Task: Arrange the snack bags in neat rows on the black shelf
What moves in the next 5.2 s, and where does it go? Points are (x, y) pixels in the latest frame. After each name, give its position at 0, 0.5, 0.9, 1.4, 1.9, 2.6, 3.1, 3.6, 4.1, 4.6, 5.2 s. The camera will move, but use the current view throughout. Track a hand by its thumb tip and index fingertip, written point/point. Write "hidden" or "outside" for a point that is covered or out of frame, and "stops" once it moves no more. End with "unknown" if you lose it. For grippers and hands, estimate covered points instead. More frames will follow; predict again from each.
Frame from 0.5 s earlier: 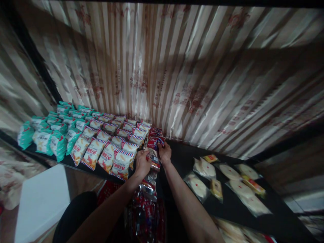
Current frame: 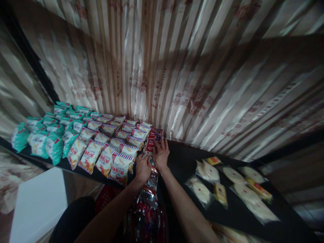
red and silver snack bag: hidden hidden hidden hidden hidden hidden (128, 230) (131, 228) (129, 231) (125, 234) (111, 239)
left hand: (147, 163)/(148, 156) (150, 166)/(151, 160) (150, 165)/(150, 161) (151, 164)/(150, 160) (151, 165)/(151, 159) outside unknown
right hand: (156, 148)/(158, 141) (149, 149)/(150, 144) (149, 148)/(150, 143) (149, 148)/(150, 143) (150, 147)/(150, 142) (141, 233)/(137, 224) (135, 223)/(130, 205) (137, 218)/(133, 219) (133, 218)/(130, 222) (131, 217)/(131, 210) (122, 233)/(124, 233)

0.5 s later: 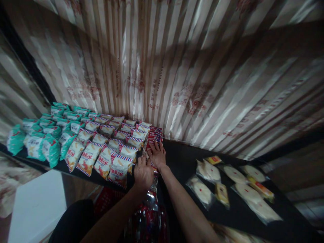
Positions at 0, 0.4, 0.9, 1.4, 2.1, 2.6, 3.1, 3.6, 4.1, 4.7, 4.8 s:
red and silver snack bag: hidden hidden hidden hidden hidden (128, 232) (132, 231) (129, 234) (125, 237) outside outside
left hand: (150, 167)/(150, 160) (150, 166)/(150, 162) (151, 165)/(150, 161) (150, 165)/(150, 160) outside unknown
right hand: (149, 149)/(150, 144) (149, 148)/(150, 143) (149, 148)/(150, 143) (150, 147)/(150, 142) (141, 236)/(137, 227) (135, 225)/(130, 207) (137, 220)/(133, 221) (133, 220)/(130, 224) (131, 219)/(131, 212) (121, 238)/(124, 237) outside/(118, 241)

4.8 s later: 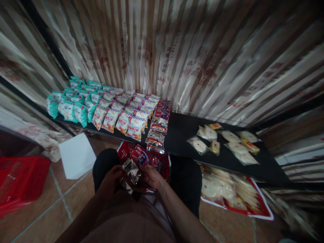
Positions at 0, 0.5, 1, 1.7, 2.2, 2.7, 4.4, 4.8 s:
red and silver snack bag: (135, 165) (146, 147) (164, 131) (159, 133) (158, 134) (158, 134) (161, 120) (161, 120)
left hand: (124, 172)/(124, 168) (136, 159)/(136, 163) (156, 140)/(153, 130) (154, 142)/(154, 137) stops
right hand: (139, 166)/(140, 166) (152, 149)/(150, 148) (169, 129)/(171, 127) (165, 130)/(169, 125) (153, 129)/(155, 123) (155, 129)/(156, 123) (148, 165)/(150, 168) (148, 166)/(151, 171)

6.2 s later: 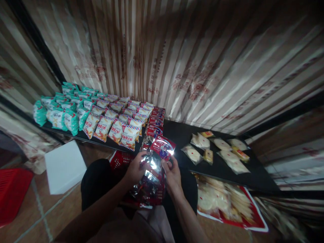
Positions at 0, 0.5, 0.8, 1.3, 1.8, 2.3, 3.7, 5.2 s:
red and silver snack bag: (157, 157) (152, 147) (152, 147) (151, 149) (150, 150) (151, 152) (152, 148) (151, 148)
left hand: (147, 164)/(147, 154) (145, 156)/(146, 147) (145, 155)/(146, 147) (145, 155)/(146, 148) (146, 154)/(145, 148) (145, 155)/(146, 149) (151, 150)/(152, 146) (143, 172)/(143, 173)
right hand: (162, 160)/(167, 154) (159, 147)/(159, 142) (158, 145)/(158, 141) (152, 138)/(154, 133) (147, 136)/(150, 130) (146, 137)/(149, 131) (162, 138)/(162, 133) unknown

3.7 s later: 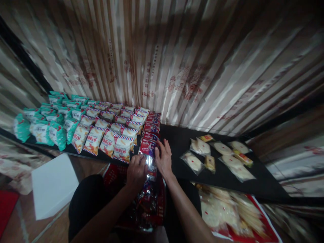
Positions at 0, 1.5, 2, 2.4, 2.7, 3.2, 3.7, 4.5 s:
red and silver snack bag: (148, 158) (146, 165) stops
red and silver snack bag: hidden (139, 199) (131, 193) (122, 194) (118, 191) (151, 156) (153, 141) (150, 139)
left hand: (146, 164)/(148, 159) (140, 185)/(140, 187) (130, 190)/(132, 189) unknown

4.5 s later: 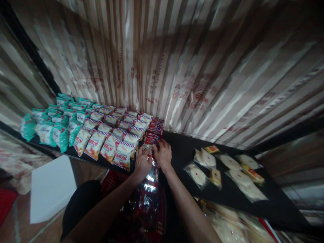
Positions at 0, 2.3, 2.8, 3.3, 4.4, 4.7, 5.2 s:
red and silver snack bag: hidden hidden hidden (117, 207) (148, 188) (158, 169) (162, 135)

